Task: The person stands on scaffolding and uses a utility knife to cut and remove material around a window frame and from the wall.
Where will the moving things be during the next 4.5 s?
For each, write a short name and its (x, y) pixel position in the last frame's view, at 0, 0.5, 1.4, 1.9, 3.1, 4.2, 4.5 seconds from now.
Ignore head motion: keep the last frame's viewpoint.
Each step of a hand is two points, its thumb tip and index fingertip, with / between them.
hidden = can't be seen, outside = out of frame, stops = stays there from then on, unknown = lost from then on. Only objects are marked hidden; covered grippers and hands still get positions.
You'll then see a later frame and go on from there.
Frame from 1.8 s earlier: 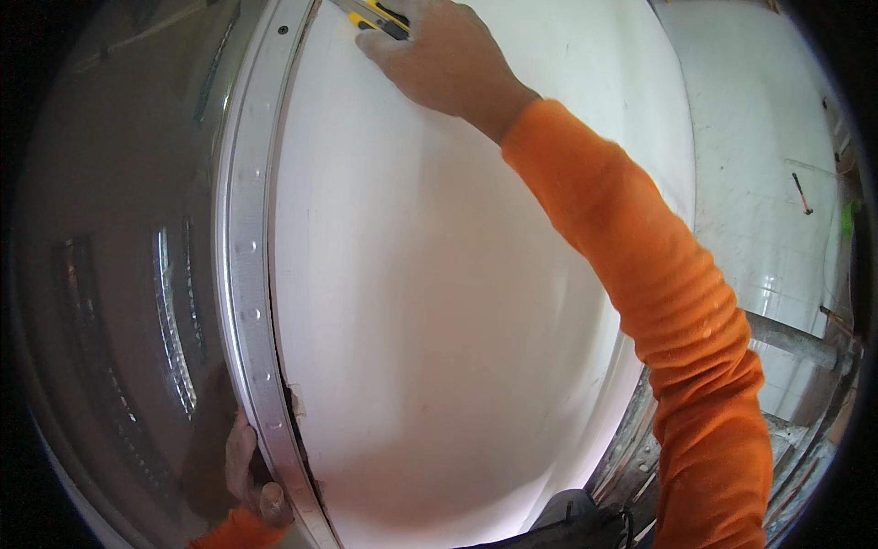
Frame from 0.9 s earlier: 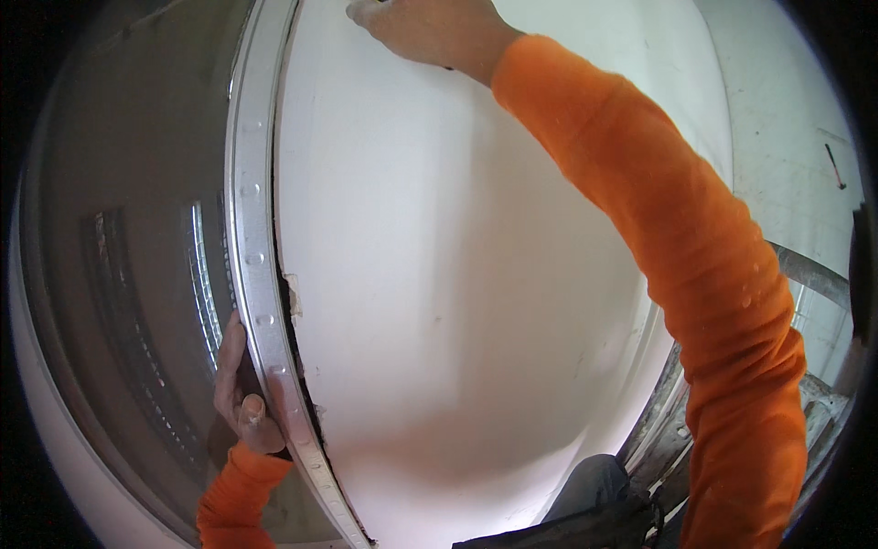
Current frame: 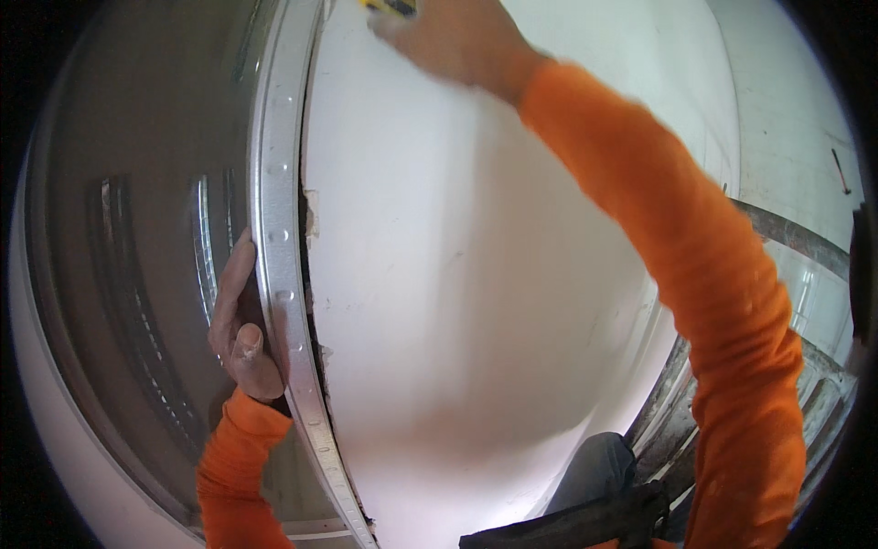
yellow and black utility knife: (390, 5) (428, 29) (390, 70) (367, 99) (397, 392) (690, 495) (745, 525)
left hand: (254, 328)/(249, 240) (257, 314)/(257, 230) (246, 311)/(254, 214) (248, 301)/(257, 208) (226, 289)/(244, 214) (495, 446)/(455, 398) (582, 499)/(569, 474)
right hand: (382, 16)/(396, 14) (412, 65)/(426, 51) (379, 73)/(383, 44) (386, 132)/(386, 102) (392, 391)/(387, 344) (661, 506)/(685, 493) (729, 532)/(748, 523)

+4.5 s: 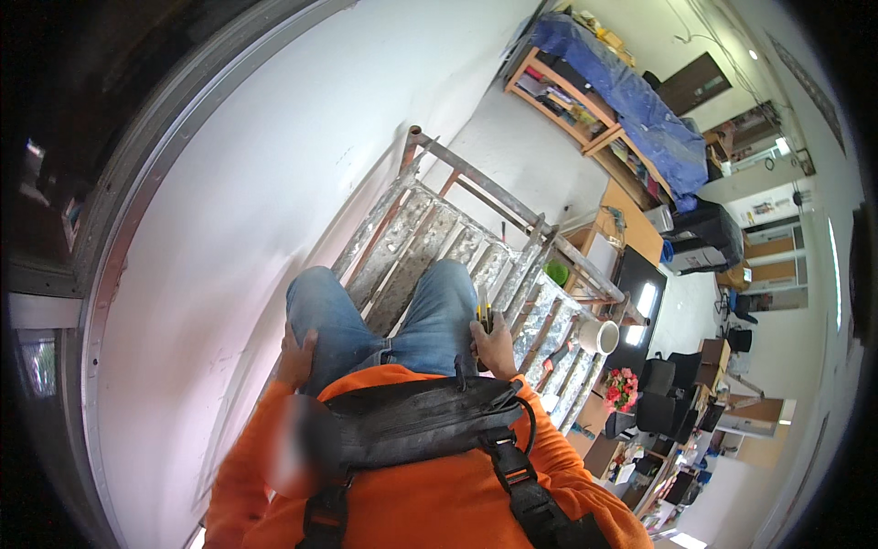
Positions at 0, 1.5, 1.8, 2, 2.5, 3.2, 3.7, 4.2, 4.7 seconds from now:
yellow and black utility knife: (484, 316) (450, 314) (443, 307) (452, 315) (448, 312) (453, 313) (452, 309) stops
left hand: (314, 334)/(292, 313) outside outside outside outside outside outside outside outside
right hand: (474, 321)/(485, 318) (445, 323)/(457, 312) (443, 319)/(455, 312) (446, 321)/(458, 313) (446, 321)/(459, 311) (451, 320)/(461, 307) stops

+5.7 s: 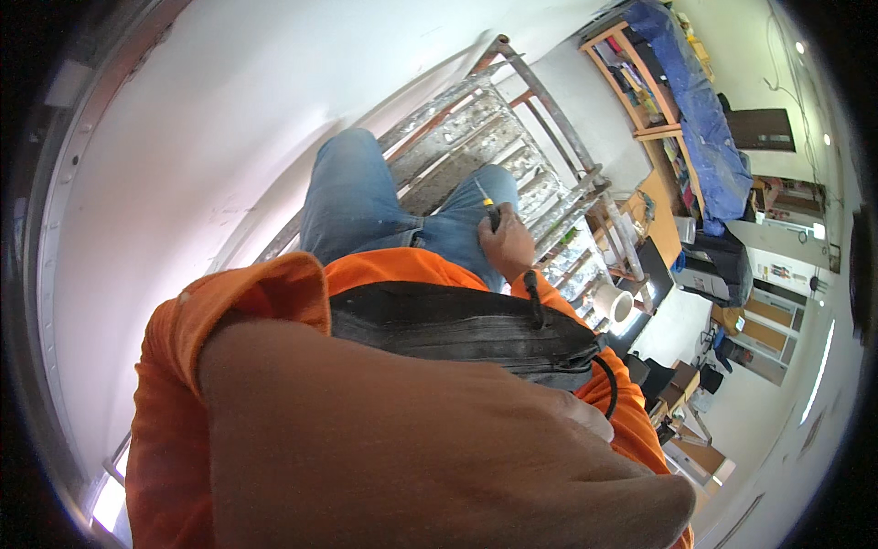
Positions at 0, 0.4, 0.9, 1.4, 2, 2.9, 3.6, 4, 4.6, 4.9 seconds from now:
yellow and black utility knife: (491, 210) (497, 214) (496, 195) hidden hidden (486, 227) (488, 224) (480, 225) (483, 228) (478, 212)
left hand: outside outside/(583, 546) outside/(625, 538) outside/(163, 438) unknown
right hand: (484, 219)/(497, 212) (490, 222)/(501, 216) (490, 210)/(504, 207) (359, 148)/(374, 136) (310, 156)/(323, 139) (475, 237)/(494, 220) (476, 234)/(492, 226) stops

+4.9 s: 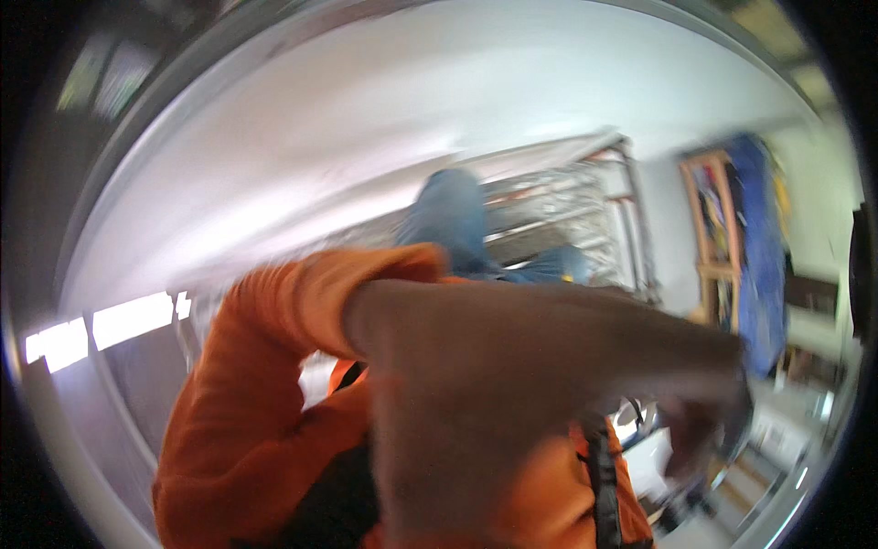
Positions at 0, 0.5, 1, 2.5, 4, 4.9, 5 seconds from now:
yellow and black utility knife: (568, 279) (547, 323) (521, 338) (524, 367) (656, 394) (589, 381) (578, 370)
left hand: (477, 543)/(641, 482) (646, 309)/(625, 285) (678, 418)/(701, 378) (607, 464)/(653, 421) (698, 389)/(702, 367) (600, 343)/(596, 340) (583, 310)/(576, 309)
right hand: (554, 299)/(568, 295) (532, 335)/(551, 338) (505, 347)/(529, 350) (533, 369)/(552, 366) (647, 407)/(645, 399) (590, 389)/(572, 388) (581, 381)/(564, 377)

